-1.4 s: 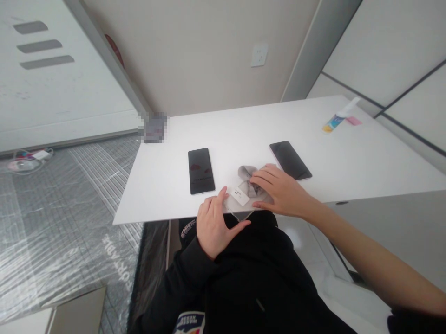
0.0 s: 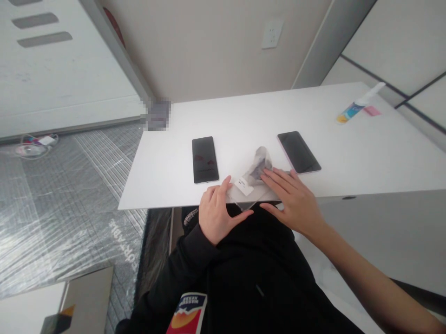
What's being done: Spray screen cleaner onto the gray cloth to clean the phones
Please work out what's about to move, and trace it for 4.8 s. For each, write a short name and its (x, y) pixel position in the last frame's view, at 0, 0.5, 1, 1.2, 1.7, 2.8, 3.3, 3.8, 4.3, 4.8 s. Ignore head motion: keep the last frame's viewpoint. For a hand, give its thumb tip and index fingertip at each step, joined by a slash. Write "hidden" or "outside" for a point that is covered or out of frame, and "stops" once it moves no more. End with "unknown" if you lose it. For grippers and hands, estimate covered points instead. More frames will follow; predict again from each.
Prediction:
gray cleaning cloth: (256, 173) (249, 181) (249, 176) (235, 181) (243, 194) (258, 175) (232, 193) (237, 181) (238, 185) (247, 180)
clear phone case: (247, 190) (247, 191) (246, 190) (254, 183) (248, 182) (244, 187) (249, 177) (247, 178) (253, 180) (252, 182)
left hand: (252, 209)/(231, 176) (255, 210)/(230, 175) (254, 210)/(229, 175) (252, 209)/(229, 176) (250, 204)/(229, 177) (230, 198)/(222, 180) (230, 198)/(238, 197) (232, 196)/(239, 191) (230, 197)/(238, 195) (233, 197)/(238, 201)
right hand: (258, 201)/(259, 172) (254, 207)/(247, 179) (249, 200)/(245, 172) (234, 224)/(231, 181) (244, 243)/(236, 201) (277, 184)/(264, 180) (247, 196)/(230, 185) (254, 191)/(238, 171) (256, 203)/(238, 182) (257, 181)/(251, 179)

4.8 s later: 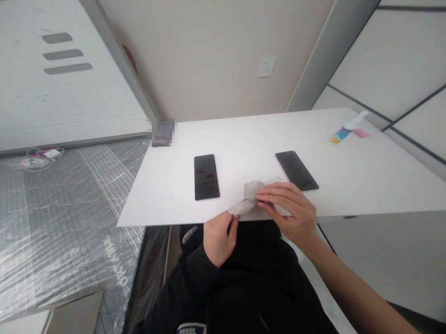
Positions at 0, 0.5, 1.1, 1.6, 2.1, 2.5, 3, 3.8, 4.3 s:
gray cleaning cloth: (249, 199) (249, 199) (266, 197) (263, 197) (228, 217) (238, 210) (248, 199) (233, 213) (250, 191)
clear phone case: (254, 199) (254, 199) (252, 201) (251, 202) (254, 197) (251, 198) (249, 199) (248, 197) (244, 200)
left hand: (235, 214)/(240, 219) (234, 215)/(241, 215) (234, 215)/(237, 225) (234, 214)/(238, 221) (234, 212)/(240, 208) (238, 217)/(237, 223) (235, 215)/(239, 216) (233, 217)/(239, 221) (234, 213)/(242, 207)
right hand: (259, 200)/(253, 198) (256, 206)/(256, 197) (301, 184)/(297, 178) (266, 187)/(262, 173) (230, 243)/(224, 205) (234, 240)/(233, 195) (242, 232)/(239, 184) (228, 200)/(220, 191) (245, 178)/(235, 176)

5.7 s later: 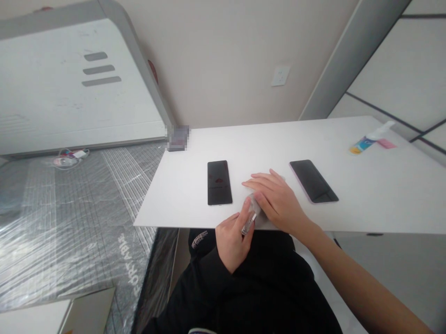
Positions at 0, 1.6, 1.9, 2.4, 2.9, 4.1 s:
gray cleaning cloth: (256, 208) (251, 211) (261, 200) (267, 204) (269, 214) (266, 226)
left hand: (248, 218)/(250, 198) (244, 222)/(247, 227) (248, 221)/(254, 226) (253, 219)/(256, 220) (250, 223)/(242, 217) (259, 232)/(257, 193)
right hand: (256, 191)/(243, 187) (234, 229)/(224, 222) (250, 202)/(248, 214) (256, 197)/(263, 206) (275, 186)/(273, 210) (259, 284)/(252, 200)

